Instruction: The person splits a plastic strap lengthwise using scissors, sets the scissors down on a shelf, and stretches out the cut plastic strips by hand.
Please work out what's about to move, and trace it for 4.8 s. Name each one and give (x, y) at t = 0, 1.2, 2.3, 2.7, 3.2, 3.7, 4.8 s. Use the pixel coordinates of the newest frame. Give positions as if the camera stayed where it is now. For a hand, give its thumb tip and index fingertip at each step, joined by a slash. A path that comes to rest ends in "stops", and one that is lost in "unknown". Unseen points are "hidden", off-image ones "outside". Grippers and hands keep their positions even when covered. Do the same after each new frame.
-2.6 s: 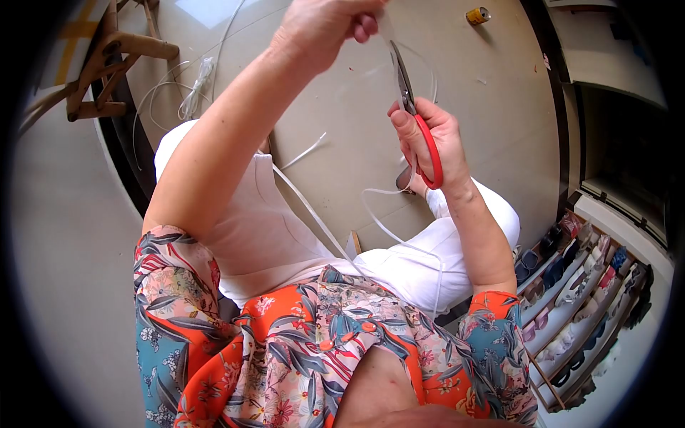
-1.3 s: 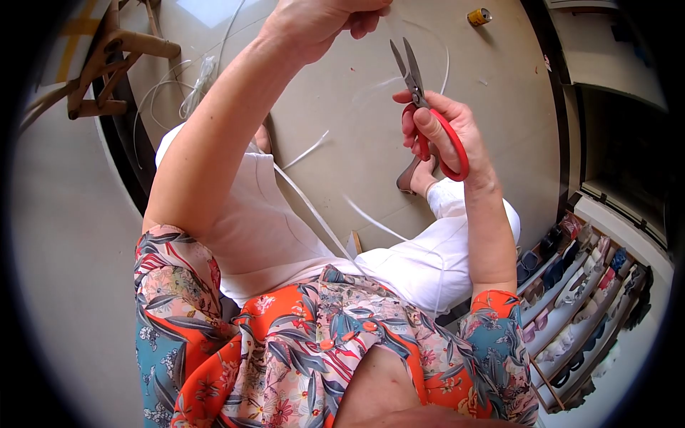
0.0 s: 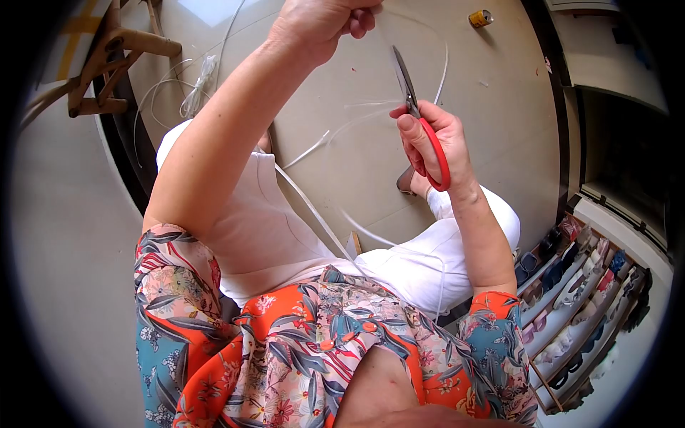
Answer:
left hand: outside outside outside (384, 0)/(376, 7) (387, 8)/(381, 14) (390, 11)/(384, 16) (387, 5)/(378, 11)

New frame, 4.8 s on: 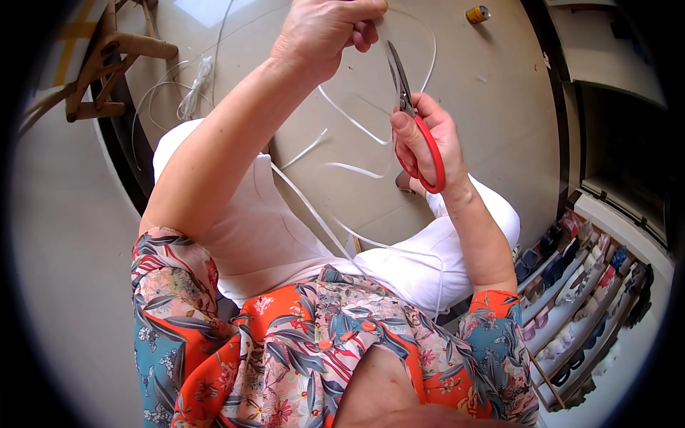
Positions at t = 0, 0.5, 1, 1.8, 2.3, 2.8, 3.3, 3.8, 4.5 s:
left hand: (379, 2)/(371, 9) outside (380, 3)/(371, 9) outside (380, 5)/(373, 14) outside outside stops

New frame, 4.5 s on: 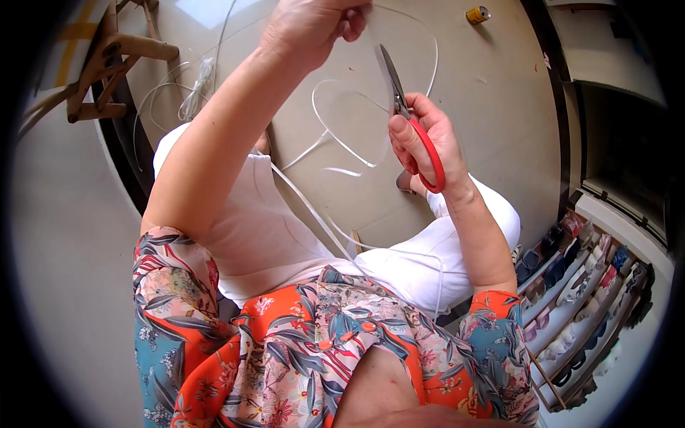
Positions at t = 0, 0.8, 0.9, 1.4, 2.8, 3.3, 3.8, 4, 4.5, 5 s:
left hand: outside outside/(371, 7) outside/(371, 6) outside/(372, 7) (383, 7)/(374, 15) (378, 1)/(369, 9) (384, 8)/(374, 16) outside outside outside

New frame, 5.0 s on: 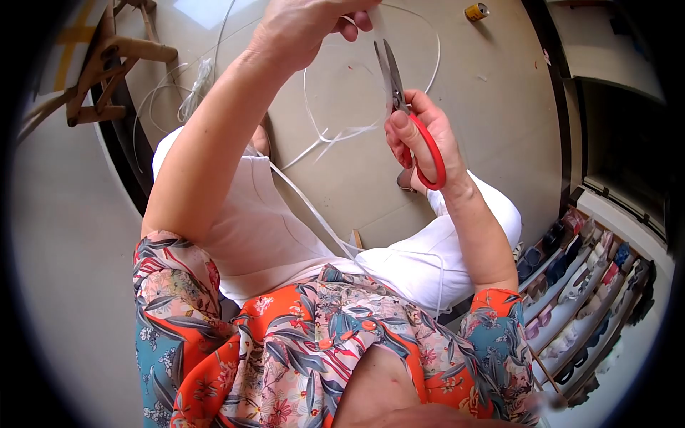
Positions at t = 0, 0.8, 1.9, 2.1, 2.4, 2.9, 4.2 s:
long translucent white plastic strap: (384, 59) (385, 34) (382, 55) (383, 54) (383, 55) (381, 54) (387, 56)
left hand: outside (375, 5)/outside (372, 6)/outside (373, 6)/outside (371, 6)/outside (374, 11)/(371, 5) (379, 11)/(378, 18)
right hand: (391, 115)/(388, 107) (387, 114)/(419, 97) (386, 117)/(388, 108) (388, 115)/(389, 107) (385, 118)/(387, 110) (385, 115)/(388, 108) (394, 107)/(395, 103)

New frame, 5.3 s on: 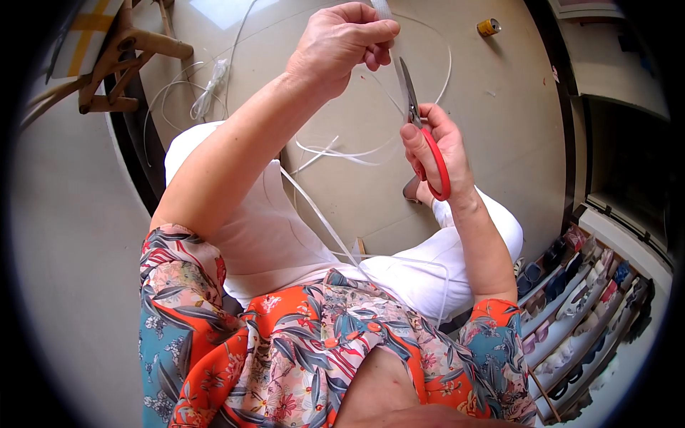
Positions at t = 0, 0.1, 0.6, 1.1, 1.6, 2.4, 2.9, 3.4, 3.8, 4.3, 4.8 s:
left hand: (393, 24)/(385, 32) (395, 24)/(385, 31) (385, 15)/(376, 21) (391, 22)/(382, 27) (398, 29)/(386, 35) (385, 11)/(372, 19) (391, 22)/(380, 30) (400, 32)/(389, 39) (386, 18)/(373, 23) (392, 21)/(380, 26) (402, 29)/(391, 36)

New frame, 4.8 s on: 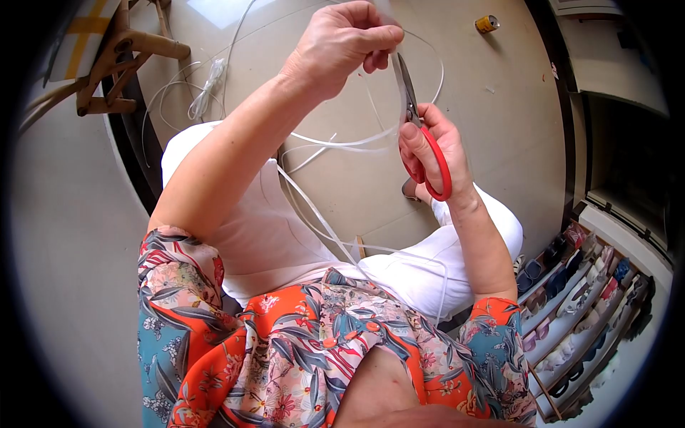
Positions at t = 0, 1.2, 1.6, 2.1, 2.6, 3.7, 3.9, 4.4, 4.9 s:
left hand: (398, 26)/(388, 33) (395, 24)/(381, 36) (381, 12)/(372, 19) (383, 14)/(374, 22) (389, 14)/(380, 23) (404, 33)/(393, 42) (403, 32)/(392, 41) (399, 29)/(391, 39) (391, 21)/(376, 27)

